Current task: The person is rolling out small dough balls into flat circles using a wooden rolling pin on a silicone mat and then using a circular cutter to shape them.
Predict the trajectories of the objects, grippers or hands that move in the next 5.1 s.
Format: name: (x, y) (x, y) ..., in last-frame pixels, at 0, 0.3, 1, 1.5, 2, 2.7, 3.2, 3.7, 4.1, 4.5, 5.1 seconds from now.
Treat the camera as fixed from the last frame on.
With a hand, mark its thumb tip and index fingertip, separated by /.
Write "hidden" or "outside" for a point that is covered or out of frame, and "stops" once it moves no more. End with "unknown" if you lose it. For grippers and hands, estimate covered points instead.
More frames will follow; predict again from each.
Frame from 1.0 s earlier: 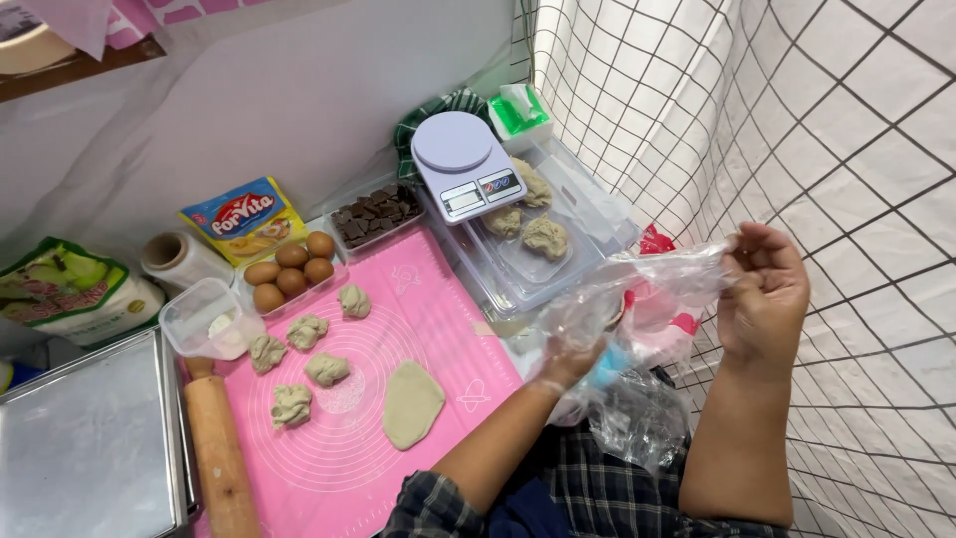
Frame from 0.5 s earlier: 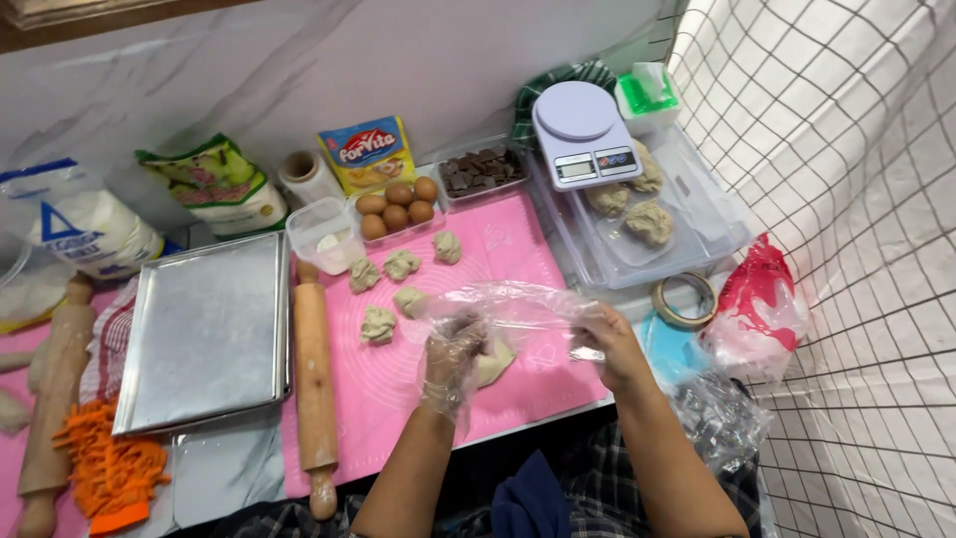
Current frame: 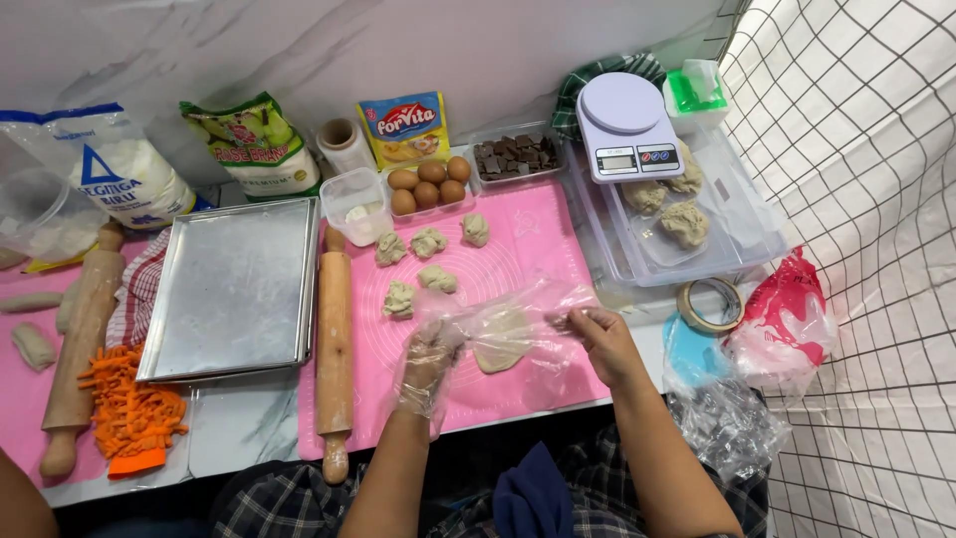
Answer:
clear plastic glove: (511, 320) (510, 330) (473, 328) (467, 333) (461, 329) (471, 346) (476, 357) (463, 345) (458, 336) (452, 335) (460, 308)
left hand: (459, 332)/(459, 333) (463, 342)/(464, 332) (477, 352)/(473, 341) (496, 363)/(489, 350) (497, 366)/(482, 355) (469, 357)/(461, 342) (477, 361)/(473, 356) (486, 357)/(468, 339) (456, 343)/(456, 337) (469, 351)/(469, 348) (491, 363)/(482, 354)
right hand: (576, 307)/(566, 309) (561, 327)/(555, 306) (509, 332)/(515, 335) (501, 335)/(502, 346) (479, 343)/(488, 348) (491, 345)/(494, 340) (495, 340)/(501, 341) (488, 347)/(499, 343) (488, 346)/(506, 347) (493, 356)/(476, 359) (474, 315)/(488, 282)

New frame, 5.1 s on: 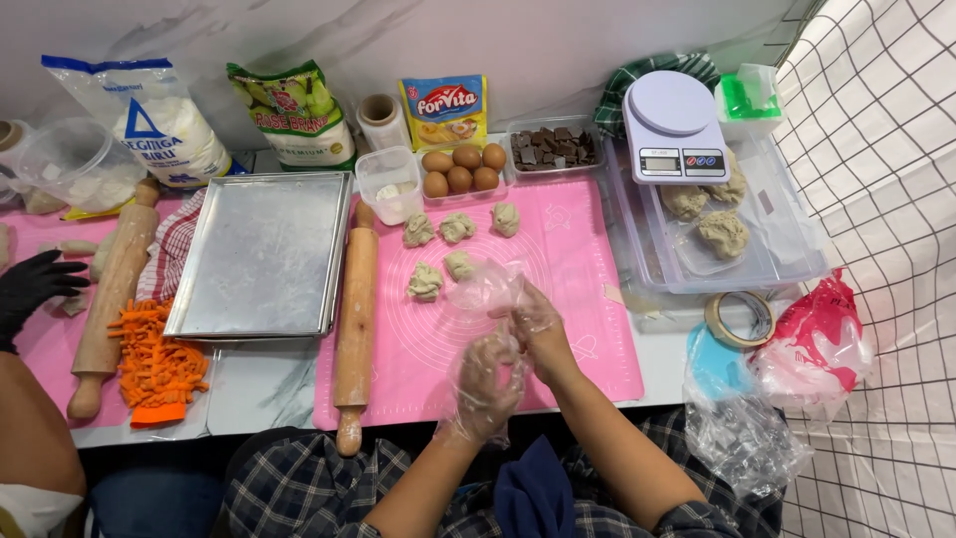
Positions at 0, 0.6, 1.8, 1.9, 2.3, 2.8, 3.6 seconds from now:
flattened dough piece: (528, 315) (528, 315) (528, 315) (528, 315) (528, 315) (514, 321) (626, 351)
clear plastic glove: (493, 299) (503, 326) (541, 334) (541, 331) (650, 305) (560, 308) (674, 353)
left hand: (521, 358)/(512, 348) (508, 346)/(508, 342) (558, 375)/(586, 397) (592, 402)/(586, 406) (531, 377)/(528, 376) (497, 308)/(490, 302) (498, 309)/(502, 294)
right hand: (506, 307)/(522, 275) (514, 317)/(525, 315) (592, 293)/(530, 260) (594, 293)/(534, 257) (632, 265)/(615, 278) (523, 303)/(523, 295) (610, 342)/(606, 327)

